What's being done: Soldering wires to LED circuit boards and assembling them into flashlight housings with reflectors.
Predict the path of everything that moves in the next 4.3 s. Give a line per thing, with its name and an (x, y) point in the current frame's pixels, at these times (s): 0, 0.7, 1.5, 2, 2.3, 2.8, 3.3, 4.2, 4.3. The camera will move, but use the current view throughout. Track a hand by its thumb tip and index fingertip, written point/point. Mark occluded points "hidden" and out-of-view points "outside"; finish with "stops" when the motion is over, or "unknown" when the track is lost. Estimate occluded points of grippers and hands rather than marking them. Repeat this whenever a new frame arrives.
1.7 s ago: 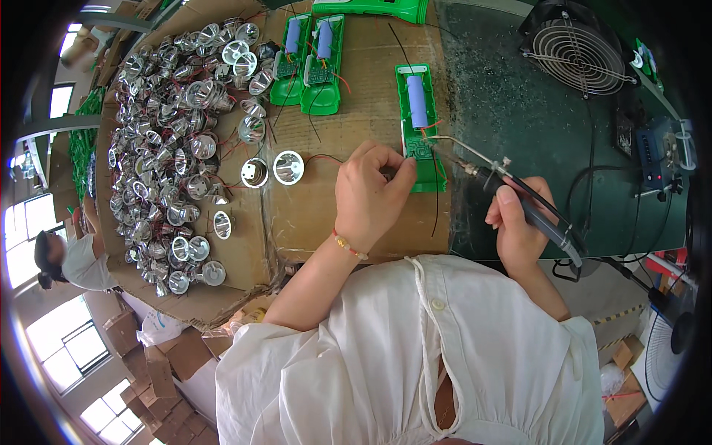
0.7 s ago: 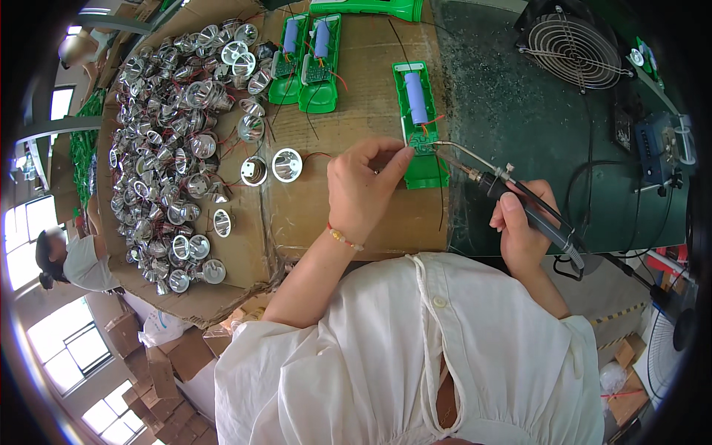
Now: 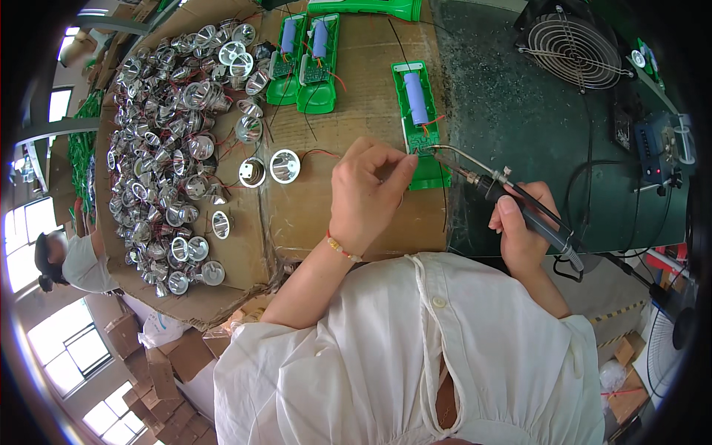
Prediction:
soldering iron with solder feeder: (521, 209) (526, 210) (547, 190) (538, 195) (539, 193) (547, 190) (547, 183) (532, 210) (531, 211)
green flashlight housing: (419, 125) (419, 125) (427, 99) outside outside outside outside hidden hidden
green flashlight housing: (367, 6) (367, 6) (367, 6) (367, 6) (369, 4) (408, 91) (404, 124) stops
silver LED reflector with wires: hidden hidden (394, 195) (454, 39) outside outside outside hidden hidden
silver LED reflector with wires: (285, 166) (285, 166) (285, 166) (285, 166) (285, 166) (285, 166) (287, 165) (332, 212) (334, 214)
left hand: (407, 161)/(401, 164) (418, 163)/(407, 166) (414, 136)/(407, 143) outside (336, 23)/outside (377, 55)/(386, 53) (305, 170)/(305, 154) (333, 178)/(330, 174) (342, 179)/(338, 177)
right hand: (501, 195)/(508, 190) (509, 196)/(516, 190) (533, 174)/(537, 172) (519, 180)/(527, 181) (520, 179)/(528, 179) (532, 170)/(536, 170) (542, 166)/(544, 166) (527, 201)/(529, 195) (523, 203)/(526, 197)

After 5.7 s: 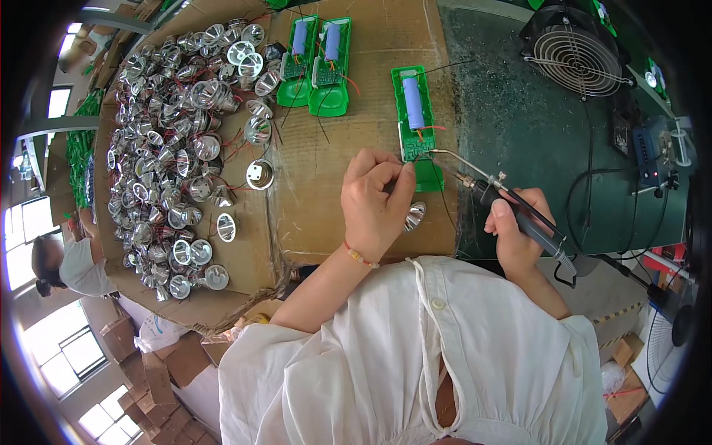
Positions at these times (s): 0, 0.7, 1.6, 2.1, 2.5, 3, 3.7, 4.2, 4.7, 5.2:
soldering iron with solder feeder: (514, 214) (513, 210) (508, 198) (523, 201) (532, 199) (541, 189) (546, 181) (544, 187) (515, 223) (500, 209)
green flashlight housing: (416, 128) (416, 128) (416, 128) (416, 128) (416, 128) (416, 17) outside stops
green flashlight housing: (330, 67) (330, 67) (330, 67) (330, 67) (330, 67) (330, 67) (392, 105) (418, 137) stops
silver LED reflector with wires: (414, 216) (415, 215) (419, 213) (418, 213) (416, 213) (413, 84) outside stops
small white plastic strip: hidden hidden hidden hidden hidden hidden (372, 67) (403, 85) stops
right hand: (496, 202)/(504, 196) (494, 197)/(503, 197) (487, 186)/(496, 186) (506, 191)/(513, 186) (519, 184)/(521, 181) (526, 174)/(529, 173) (538, 166)/(537, 168) (537, 172)/(536, 176) (501, 211)/(508, 205) (480, 196)/(489, 195)

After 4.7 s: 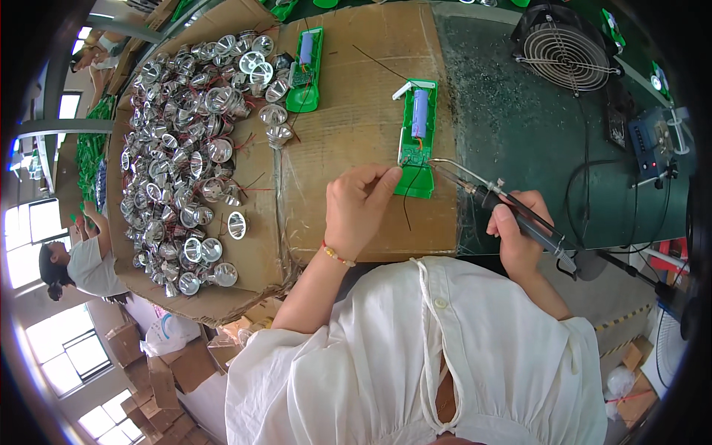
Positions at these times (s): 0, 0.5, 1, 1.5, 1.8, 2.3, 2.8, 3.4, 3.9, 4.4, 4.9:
soldering iron with solder feeder: (513, 216) (498, 203) (511, 206) (508, 209) (505, 210) (518, 211) (534, 207) (542, 195) (536, 193) (538, 197) (543, 182)
green flashlight housing: (417, 138) (417, 138) (417, 138) (417, 138) (417, 138) (417, 138) (417, 138) (419, 137) outside outside outside
green flashlight housing: outside outside outside outside outside outside outside outside outside outside (403, 56)
green flashlight housing: outside outside outside outside outside outside outside outside outside outside (369, 47)
silver LED reflector with wires: (270, 175) (270, 175) (270, 175) (270, 175) (270, 175) (270, 175) (270, 175) (380, 219) (459, 16) outside outside
left hand: (395, 173)/(391, 175) (397, 168)/(392, 173) (394, 168)/(391, 173) (401, 172)/(395, 176) (408, 174)/(402, 178) (407, 172)/(401, 179) (388, 113)/(380, 103) (408, 166)/(389, 169) outside outside (379, 80)/(374, 81)
right hand: (499, 205)/(506, 199) (478, 191)/(487, 191) (490, 190)/(496, 190) (491, 195)/(497, 194) (487, 197)/(494, 197) (502, 196)/(507, 193) (519, 192)/(524, 190) (530, 180)/(535, 180) (521, 178)/(529, 181) (517, 183)/(525, 184) (532, 168)/(536, 169)

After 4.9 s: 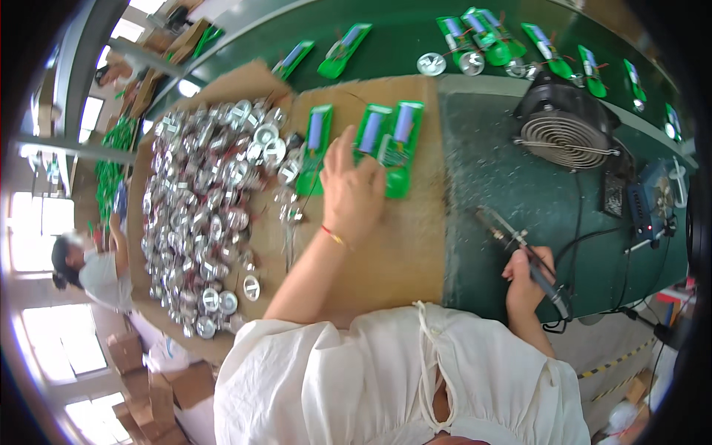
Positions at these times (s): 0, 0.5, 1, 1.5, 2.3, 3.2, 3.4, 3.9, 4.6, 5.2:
soldering iron with solder feeder: (527, 261) (529, 262) (524, 274) (491, 291) (486, 279) (487, 286) (496, 290) (524, 272) stops
green flashlight housing: (400, 147) (409, 220) (409, 220) (409, 220) (409, 220) (409, 220) (409, 220) (412, 217) (452, 53) (452, 53)
green flashlight housing: (370, 136) (365, 174) (365, 174) (365, 174) (365, 174) (365, 174) (365, 174) (365, 174) (369, 170) (410, 235)
silver LED reflector with wires: (291, 215) (291, 215) (301, 242) (369, 293) hidden hidden hidden hidden (448, 83) (448, 83)
left hand: (379, 168)/(375, 168) (300, 215)/(279, 218) (311, 261)/(313, 245) (379, 255)/(377, 250) (395, 248)/(390, 253) (404, 248)/(398, 252) (403, 248)/(397, 253) (396, 246)/(389, 250) (384, 178)/(377, 136) (299, 213)/(305, 205)
right hand: (518, 250)/(522, 249) (526, 249)/(524, 253) (517, 262)/(518, 261) (475, 282)/(486, 274) (468, 264)/(474, 263) (472, 276)/(479, 273) (482, 277)/(488, 272) (516, 262)/(520, 258) (512, 251)/(517, 250) (514, 254)/(517, 254)

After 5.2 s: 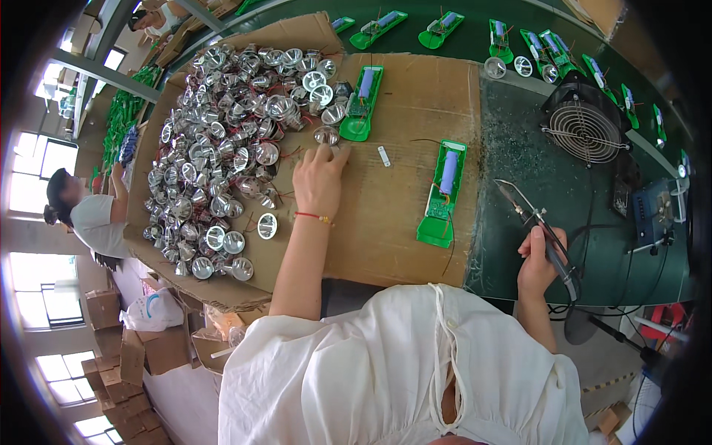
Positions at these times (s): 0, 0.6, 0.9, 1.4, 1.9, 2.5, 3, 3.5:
soldering iron with solder feeder: (544, 240) (522, 270) (506, 273) (504, 268) (512, 269) (513, 267) (505, 260) (514, 258)
silver LED reflector with wires: (326, 136) (405, 232) (419, 261) (418, 260) (419, 259) (422, 255) stops
left hand: (334, 158)/(341, 151) (392, 213)/(388, 212) (418, 230)/(413, 231) (427, 224)/(421, 225) (428, 223)/(420, 225) (423, 230)/(420, 231) (432, 218)/(423, 225) (431, 215)/(422, 223)
right hand: (537, 226)/(538, 228) (510, 258)/(516, 255) (493, 259)/(501, 255) (492, 254)/(500, 253) (500, 256)/(506, 255) (501, 255)/(507, 254) (491, 246)/(497, 247) (503, 244)/(508, 244)

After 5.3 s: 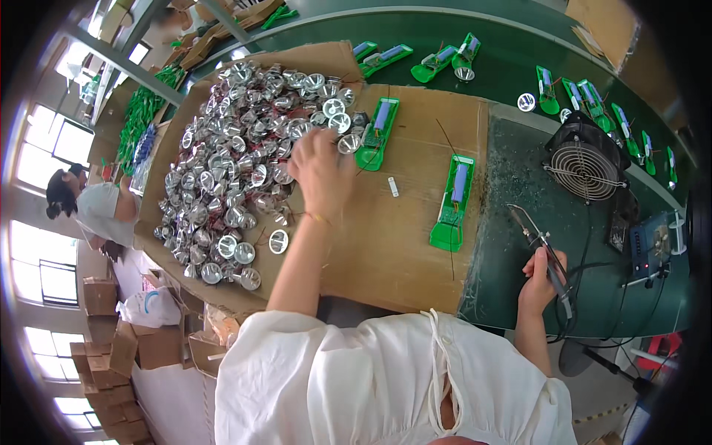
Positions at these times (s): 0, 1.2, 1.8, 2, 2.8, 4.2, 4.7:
soldering iron with solder feeder: (545, 259) (503, 272) (512, 271) (513, 273) (510, 274) (536, 265) (546, 257)
green flashlight housing: (434, 62) (434, 62) hidden hidden hidden (460, 77) (454, 205)
silver LED reflector with wires: hidden (424, 265) (424, 262) (424, 263) (432, 264) (517, 99) (517, 99)
left hand: (347, 155)/(335, 134) (435, 232)/(428, 234) (435, 232)/(427, 234) (433, 230)/(425, 233) (442, 233)/(434, 232) (460, 102)/(444, 95) (371, 170)/(352, 156)
right hand: (541, 246)/(542, 251) (490, 261)/(498, 261) (501, 258)/(506, 259) (501, 261)/(507, 262) (498, 263)/(505, 265) (528, 249)/(532, 251) (542, 244)/(541, 248)

